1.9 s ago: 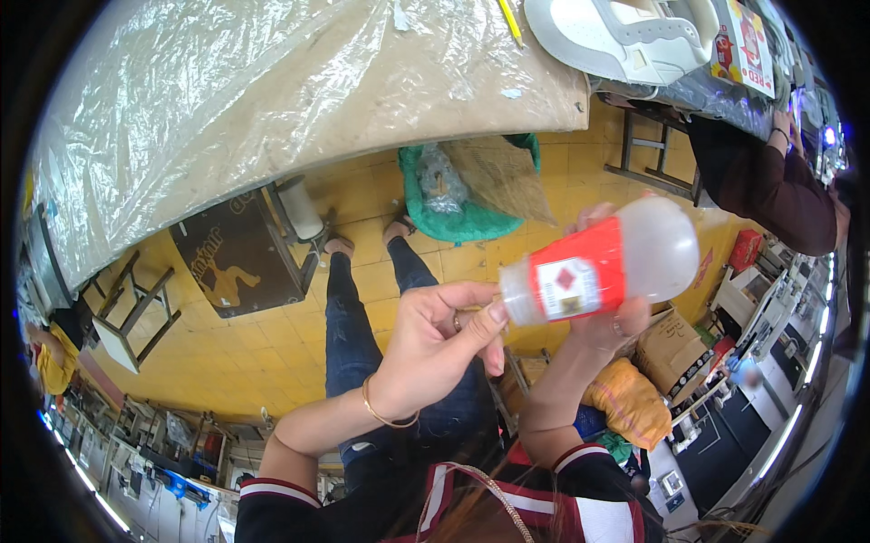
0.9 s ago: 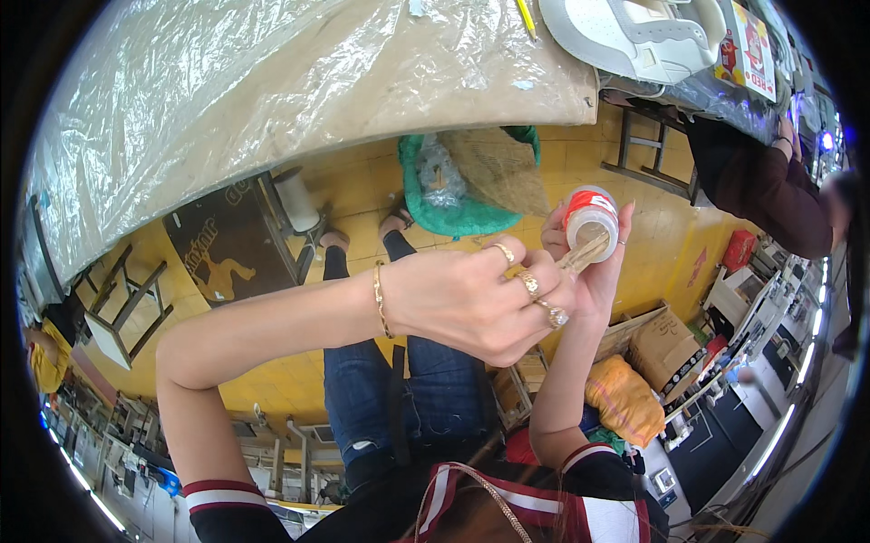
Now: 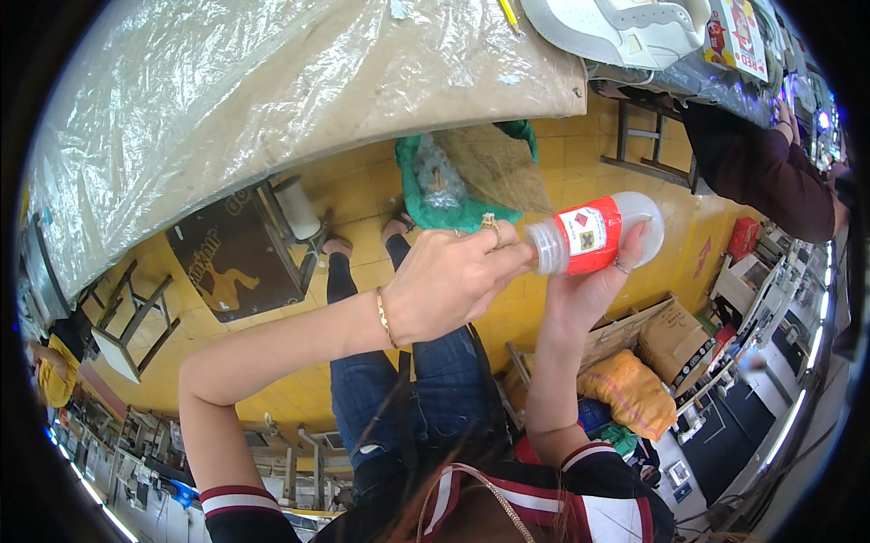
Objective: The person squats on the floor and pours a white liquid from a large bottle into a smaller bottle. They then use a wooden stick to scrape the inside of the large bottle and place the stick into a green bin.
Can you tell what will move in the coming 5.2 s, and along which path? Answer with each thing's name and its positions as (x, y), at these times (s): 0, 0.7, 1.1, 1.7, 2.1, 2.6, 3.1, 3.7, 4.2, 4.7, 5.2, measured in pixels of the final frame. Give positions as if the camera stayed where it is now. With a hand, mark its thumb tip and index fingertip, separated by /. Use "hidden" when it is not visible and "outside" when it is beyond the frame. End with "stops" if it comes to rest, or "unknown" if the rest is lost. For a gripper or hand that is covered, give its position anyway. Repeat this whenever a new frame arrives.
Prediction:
translucent plastic bottle with red label: (594, 235) (628, 265) (583, 225) (560, 214) (529, 224) (497, 216) (480, 192) (482, 191) (477, 188) (484, 192) (471, 184)
flat tan wooden stick: (533, 254) (536, 307) (502, 239) (443, 194) hidden hidden hidden hidden hidden hidden hidden
thin brown sheet: (495, 166) (495, 166) (495, 166) (495, 166) (519, 162) (525, 169) (520, 163) (518, 159) (512, 161) (513, 161) (492, 166)
left hand: (504, 273)/(515, 254) (494, 312)/(503, 325) (480, 253)/(480, 246) (437, 209)/(438, 200) (485, 177)/(492, 149) (511, 162)/(503, 155) (502, 166)/(489, 161) (511, 166)/(499, 162) (510, 163)/(488, 161) (511, 172)/(496, 165) (486, 125)/(474, 134)
right hand: (646, 233)/(617, 207) (679, 276)/(645, 203) (631, 238)/(601, 208) (565, 212)/(588, 212) (525, 218)/(547, 207) (490, 226)/(504, 197) (472, 204)/(490, 176) (475, 203)/(491, 175) (469, 198)/(490, 174) (477, 202)/(497, 173) (463, 198)/(485, 174)

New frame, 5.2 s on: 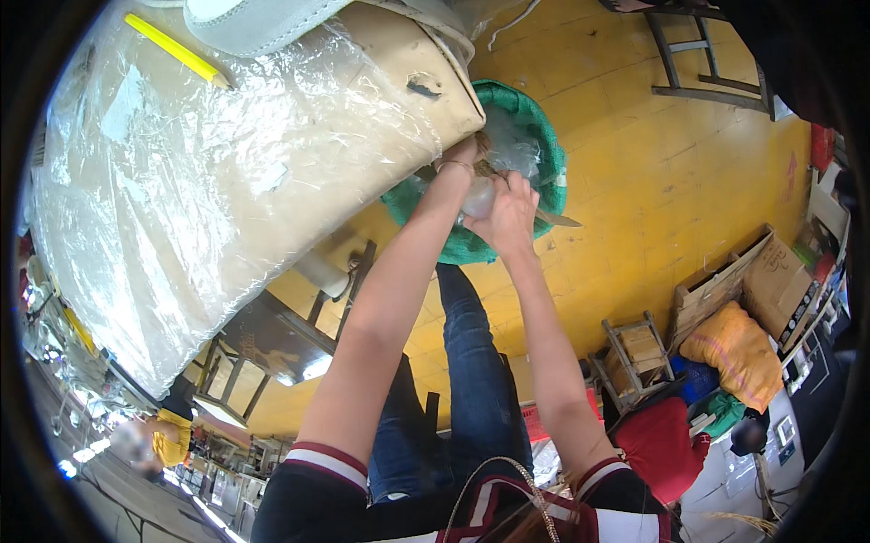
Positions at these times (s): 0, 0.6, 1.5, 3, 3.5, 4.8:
translucent plastic bottle with red label: (477, 200) (503, 190) (533, 299) (486, 383) (511, 285) (529, 319)
thin brown sheet: (492, 172) (482, 159) (465, 203) stops
flat tan wooden stick: hidden hidden hidden (409, 324) (376, 322) hidden
left hand: (476, 113)/(470, 127) (419, 142)/(434, 139) (368, 230)/(384, 260) (434, 337)/(438, 313) (377, 348)/(366, 330) (412, 394)/(421, 382)
right hand: (473, 221)/(491, 181) (489, 202)/(513, 166) (557, 281)/(507, 242) (508, 373)/(447, 312) (552, 265)/(504, 247) (581, 306)/(555, 272)

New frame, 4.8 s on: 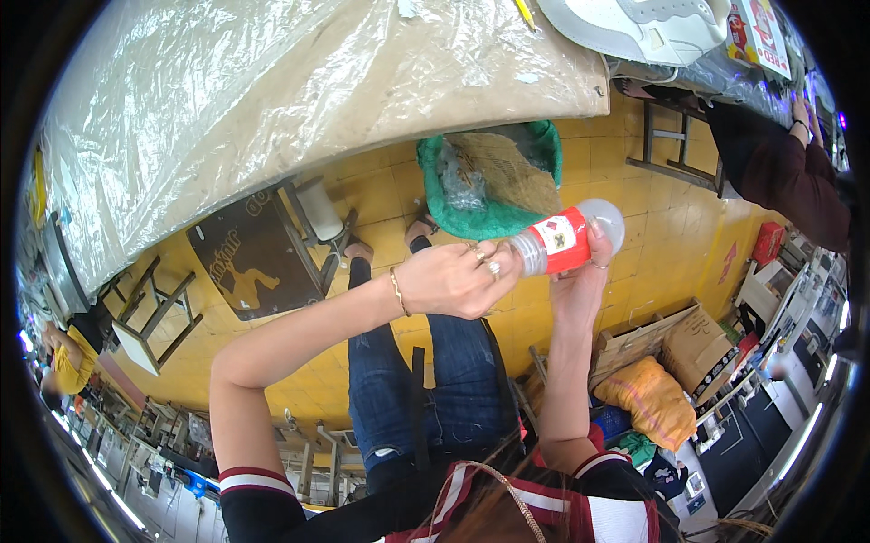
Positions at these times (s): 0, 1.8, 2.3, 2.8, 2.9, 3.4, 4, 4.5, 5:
translucent plastic bottle with red label: (565, 239) (562, 262) (545, 280) (552, 305) (544, 299) (553, 246) (576, 254) (559, 240) (570, 267)
flat tan wooden stick: hidden (475, 252) (472, 261) (495, 305) (487, 290) (500, 220) (485, 184) (492, 198) (486, 194)
left hand: (487, 271)/(517, 246) (485, 248)/(494, 252) (473, 266)/(484, 283) (470, 320)/(502, 305) (454, 307)/(493, 291) (464, 254)/(481, 229) (466, 196)/(472, 188) (481, 202)/(480, 198) (475, 202)/(474, 197)
right hand: (606, 226)/(584, 214) (567, 321)/(619, 234) (560, 307)/(572, 276) (586, 302)/(549, 279) (580, 296)/(551, 269) (549, 268)/(576, 240) (568, 282)/(596, 235) (557, 265)/(554, 221) (593, 283)/(572, 229)

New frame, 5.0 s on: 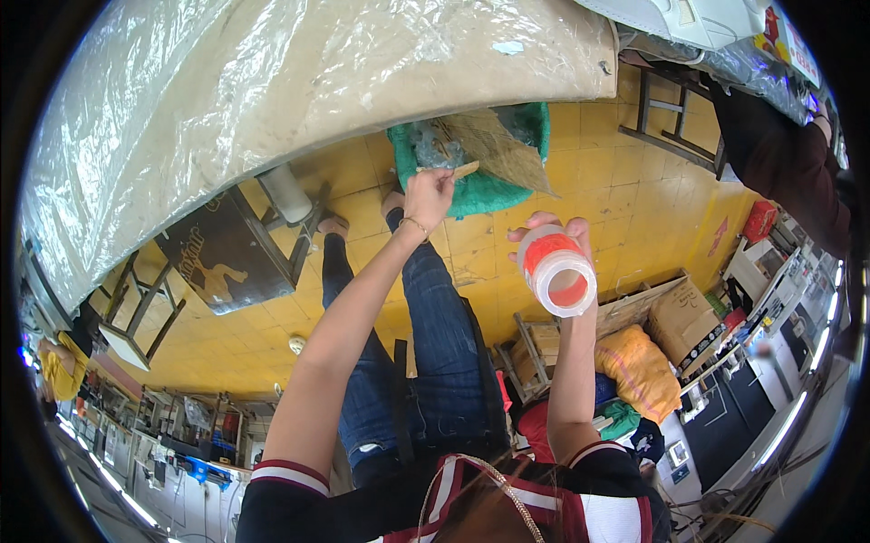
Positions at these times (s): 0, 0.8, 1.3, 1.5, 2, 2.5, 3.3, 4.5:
translucent plastic bottle with red label: (556, 269) (408, 328) (216, 393) (197, 395) (178, 299) (203, 215) (199, 204) (199, 204)
translucent plastic bottle with red label: hidden hidden (200, 187) (200, 187) (200, 187) (200, 187) (200, 187) (164, 264)
left hand: (451, 179)/(450, 172) (221, 460)/(217, 400) outside outside/(186, 540) (125, 395)/(121, 384) (172, 228)/(170, 217) (202, 169)/(203, 160) unknown
right hand: (581, 294)/(561, 226) (424, 355)/(413, 262) (239, 400)/(213, 372) (214, 397)/(190, 378) (190, 307)/(179, 285) (209, 220)/(203, 202) (225, 187)/(235, 167) (164, 263)/(161, 258)

